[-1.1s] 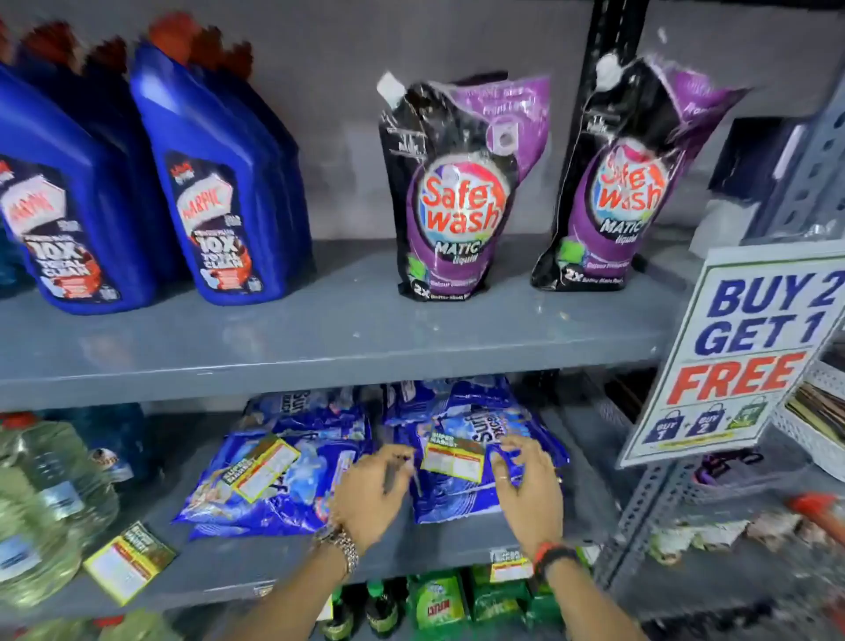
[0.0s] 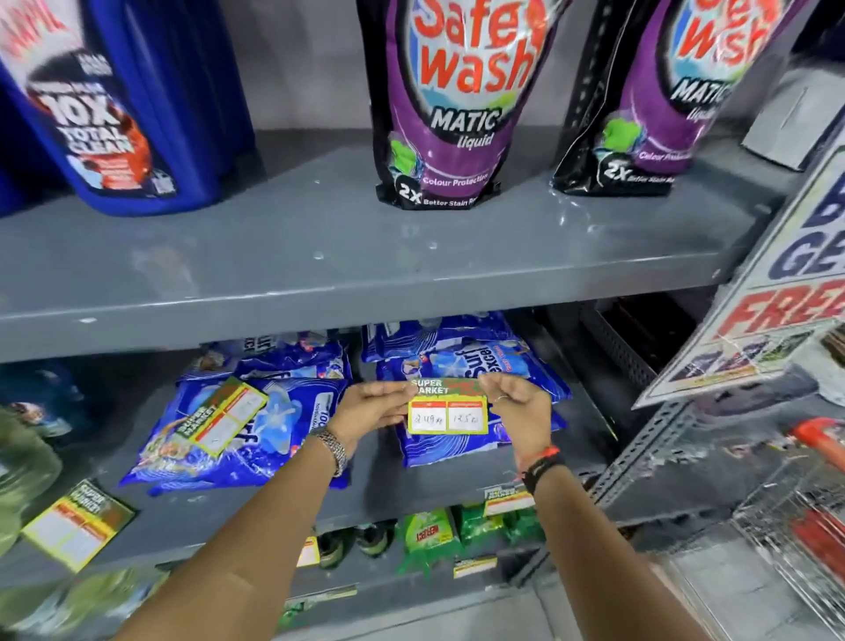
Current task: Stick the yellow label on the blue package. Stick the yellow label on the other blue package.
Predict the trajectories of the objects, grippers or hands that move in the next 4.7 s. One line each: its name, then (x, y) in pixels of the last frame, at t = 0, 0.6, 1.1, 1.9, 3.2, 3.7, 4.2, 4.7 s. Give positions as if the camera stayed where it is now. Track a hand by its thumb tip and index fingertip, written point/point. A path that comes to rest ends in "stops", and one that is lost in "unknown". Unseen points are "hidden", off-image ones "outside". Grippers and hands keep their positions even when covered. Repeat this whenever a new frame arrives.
yellow and green price label: (448, 406) (586, 363) (583, 306) (575, 305) hidden (545, 314) stops
yellow and green price label: (220, 416) (220, 416) (220, 416) (220, 416) (220, 414) (182, 431) (120, 445) outside
left hand: (413, 395)/(413, 390) (550, 338)/(546, 334) (549, 276)/(536, 274) (567, 258)/(547, 229) (183, 429)/(173, 452) (137, 427)/(143, 430) (54, 439)/(73, 428) outside
right hand: (481, 384)/(484, 383) (650, 313)/(644, 306) (660, 263)/(653, 263) (616, 263)/(634, 233) (254, 393)/(265, 377) (199, 401)/(200, 399) (136, 432)/(150, 422) outside

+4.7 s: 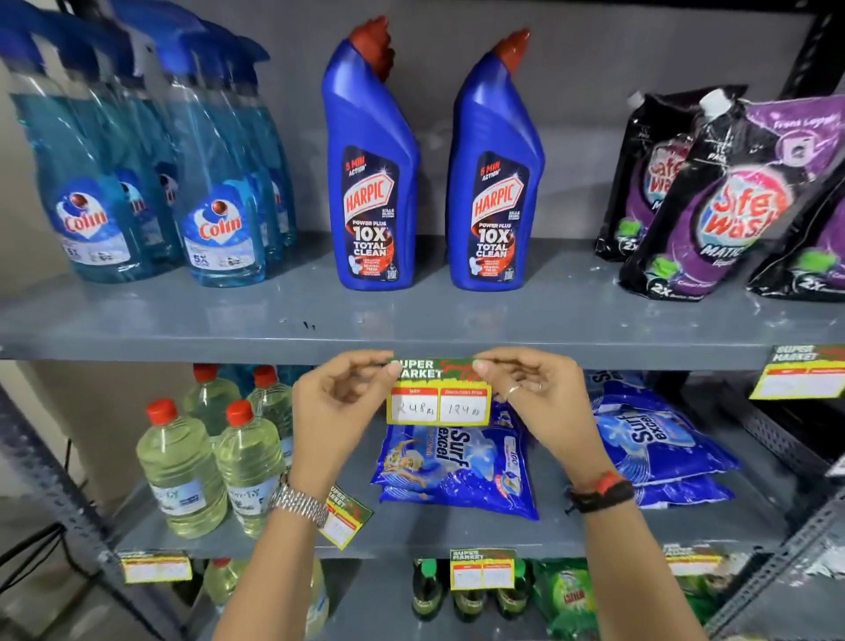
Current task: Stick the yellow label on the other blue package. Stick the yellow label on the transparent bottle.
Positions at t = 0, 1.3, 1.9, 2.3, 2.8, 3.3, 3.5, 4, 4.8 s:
yellow and green price label: (438, 393) (437, 371) stops
yellow and green price label: (342, 517) (342, 517) (344, 512) (346, 529) (341, 517) (369, 470) (366, 463) (267, 481) (127, 372)
left hand: (397, 369)/(393, 357) (402, 341)/(407, 331) (327, 506)/(332, 488) (329, 479)/(326, 478) (325, 469)/(328, 471) (336, 440)/(342, 437) (332, 431)/(337, 424) (215, 459)/(218, 450) (61, 336)/(56, 337)
right hand: (476, 366)/(474, 361) (486, 350)/(489, 329) (406, 515)/(405, 501) (361, 505)/(366, 516) (360, 501)/(364, 506) (398, 446)/(399, 446) (399, 439)/(404, 441) (296, 461)/(299, 456) (129, 343)/(143, 349)

